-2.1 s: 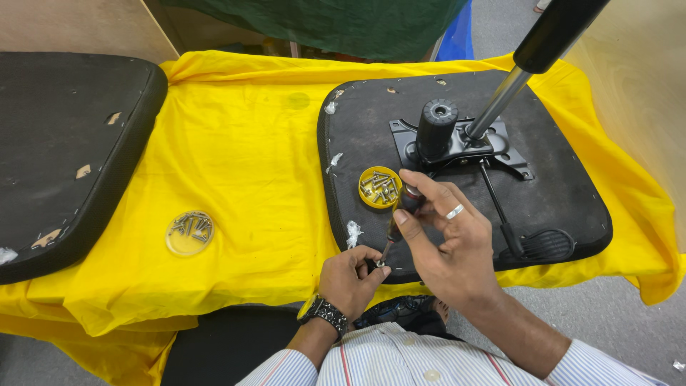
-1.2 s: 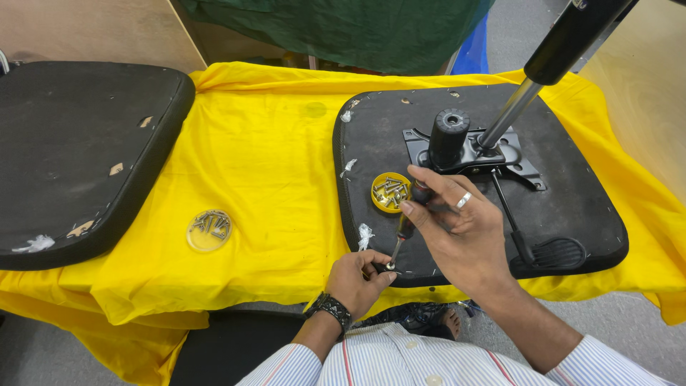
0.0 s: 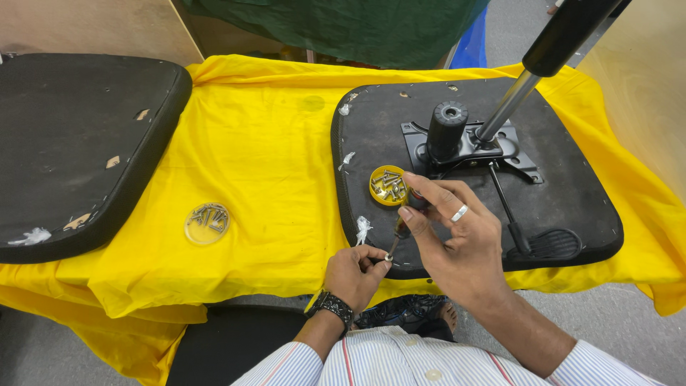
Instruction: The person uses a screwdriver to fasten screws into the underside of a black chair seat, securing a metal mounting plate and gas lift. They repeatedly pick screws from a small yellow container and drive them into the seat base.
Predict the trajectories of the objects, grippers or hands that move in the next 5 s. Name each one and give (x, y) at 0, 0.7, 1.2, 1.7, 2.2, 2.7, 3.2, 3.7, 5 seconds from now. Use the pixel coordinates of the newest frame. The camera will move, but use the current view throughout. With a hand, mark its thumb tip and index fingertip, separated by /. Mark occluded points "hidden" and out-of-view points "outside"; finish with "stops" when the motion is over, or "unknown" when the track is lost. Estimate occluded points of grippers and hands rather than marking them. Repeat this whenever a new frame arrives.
black and red screwdriver: (407, 216) (413, 220) (407, 214) (408, 215) (405, 217) (409, 220) (415, 224) (421, 222) (424, 214)
right hand: (403, 214)/(407, 175) (408, 218)/(416, 174) (406, 212)/(415, 168) (403, 214)/(414, 172) (400, 217)/(408, 175) (402, 220)/(409, 175) (411, 228)/(414, 179) (414, 226)/(417, 175) (420, 215)/(425, 164)

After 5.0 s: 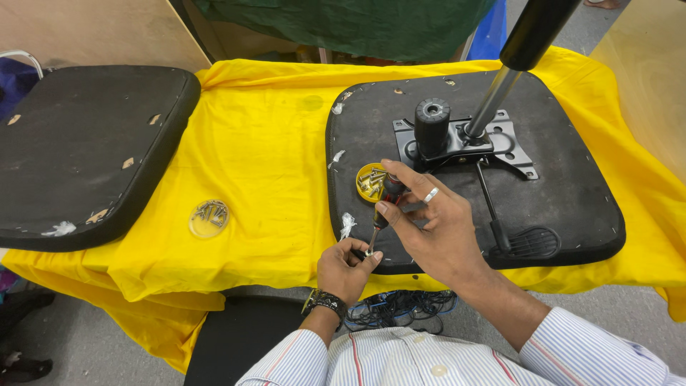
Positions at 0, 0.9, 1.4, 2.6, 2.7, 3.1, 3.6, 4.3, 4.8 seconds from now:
black and red screwdriver: (385, 208) (378, 206) (366, 215) (368, 206) (366, 207) (369, 205) (372, 200) (369, 202) (365, 206)
right hand: (381, 209)/(384, 161) (374, 207)/(382, 161) (354, 210)/(363, 170) (363, 200)/(357, 167) (358, 203)/(353, 172) (363, 199)/(357, 165) (370, 199)/(362, 161) (367, 200)/(357, 168) (360, 203)/(351, 166)

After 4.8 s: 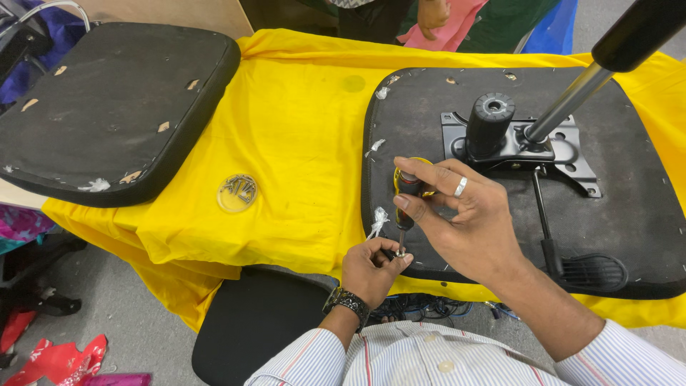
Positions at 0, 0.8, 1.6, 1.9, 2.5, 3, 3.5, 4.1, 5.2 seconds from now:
black and red screwdriver: (406, 207) (411, 205) (418, 213) (416, 205) (418, 208) (425, 210) (430, 201) (423, 206) (509, 196)
silver screw: (401, 254) (400, 253) (399, 254) (399, 251) (399, 251) (399, 251) (400, 251) (398, 250) (392, 238)
left hand: (408, 260)/(399, 255) (409, 261)/(399, 254) (409, 259)/(399, 253) (409, 257)/(399, 251) (408, 257)/(398, 252) (408, 258)/(398, 254) (409, 256)/(398, 252) (410, 254)/(397, 251) (403, 242)/(393, 243)
right hand: (401, 203)/(397, 161) (406, 200)/(404, 160) (404, 212)/(410, 163) (413, 202)/(415, 153) (416, 205)/(418, 156) (417, 201)/(420, 152) (426, 197)/(432, 145) (416, 206)/(419, 155) (473, 161)/(493, 115)

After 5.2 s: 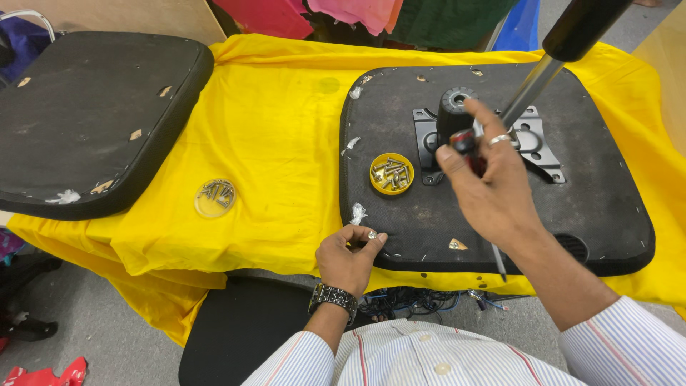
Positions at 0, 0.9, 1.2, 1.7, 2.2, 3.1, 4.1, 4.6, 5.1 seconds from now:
black and red screwdriver: (477, 188) (430, 226) (428, 227) (426, 224) (425, 224) (431, 223) (432, 221) stops
silver screw: (372, 235) (383, 239) (387, 242) (377, 235) (365, 237) (358, 235) (353, 238) (350, 232) (260, 210)
left hand: (383, 238)/(373, 240) (394, 244)/(386, 237) (398, 246)/(389, 238) (383, 239)/(374, 230) (367, 235)/(364, 225) (361, 242)/(356, 231) (359, 243)/(353, 234) (354, 238)/(348, 230) (269, 208)/(261, 200)
right hand: (442, 155)/(459, 111) (412, 238)/(418, 214) (409, 239)/(417, 213) (407, 236)/(419, 213) (405, 233)/(419, 213) (409, 223)/(427, 214) (407, 217)/(428, 224) (409, 217)/(431, 223) (406, 214)/(425, 225)

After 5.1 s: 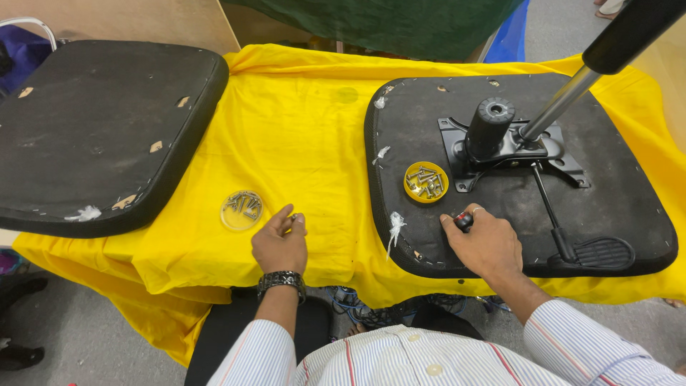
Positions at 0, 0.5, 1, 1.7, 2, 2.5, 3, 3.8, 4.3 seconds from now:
black and red screwdriver: (466, 223) (464, 224) (461, 224) (465, 223) (463, 221) (464, 213) (465, 211) (502, 244) (502, 240)
silver screw: (290, 220) (242, 211) hidden hidden hidden hidden hidden hidden hidden
left hand: (301, 217)/(291, 209) (249, 207)/(240, 210) (406, 194)/(400, 180) (383, 214)/(382, 205) (396, 202)/(391, 196) (409, 192)/(396, 188) (409, 191)/(396, 187) (398, 180)/(388, 182) (400, 180)/(386, 181)

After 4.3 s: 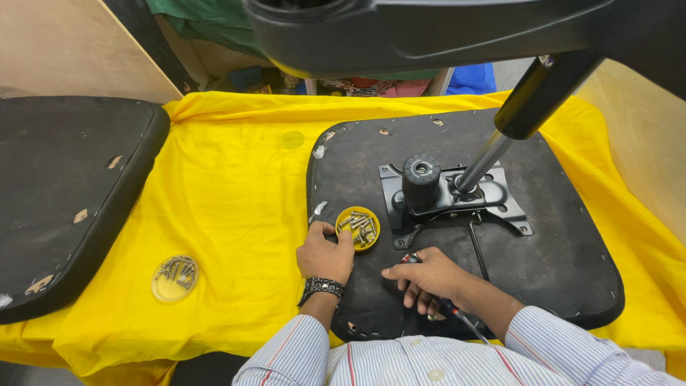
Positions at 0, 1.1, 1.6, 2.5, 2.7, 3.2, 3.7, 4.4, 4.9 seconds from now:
black and red screwdriver: (443, 299) (440, 302) (437, 303) (477, 285) (455, 295) (478, 254) (470, 284) (457, 292) (457, 286)
left hand: (344, 231)/(332, 230) (347, 231)/(338, 230) (345, 234)/(335, 230) (349, 239)/(339, 231) (350, 242)/(341, 232) (419, 319)/(417, 297) (430, 321)/(430, 308) (434, 323)/(429, 312) (436, 323)/(430, 309)
right hand: (386, 273)/(405, 286) (387, 267)/(403, 284) (386, 268)/(401, 284) (427, 267)/(446, 251) (432, 280)/(435, 244) (473, 249)/(516, 205) (464, 287)/(503, 251) (443, 297)/(471, 275) (444, 287)/(469, 258)

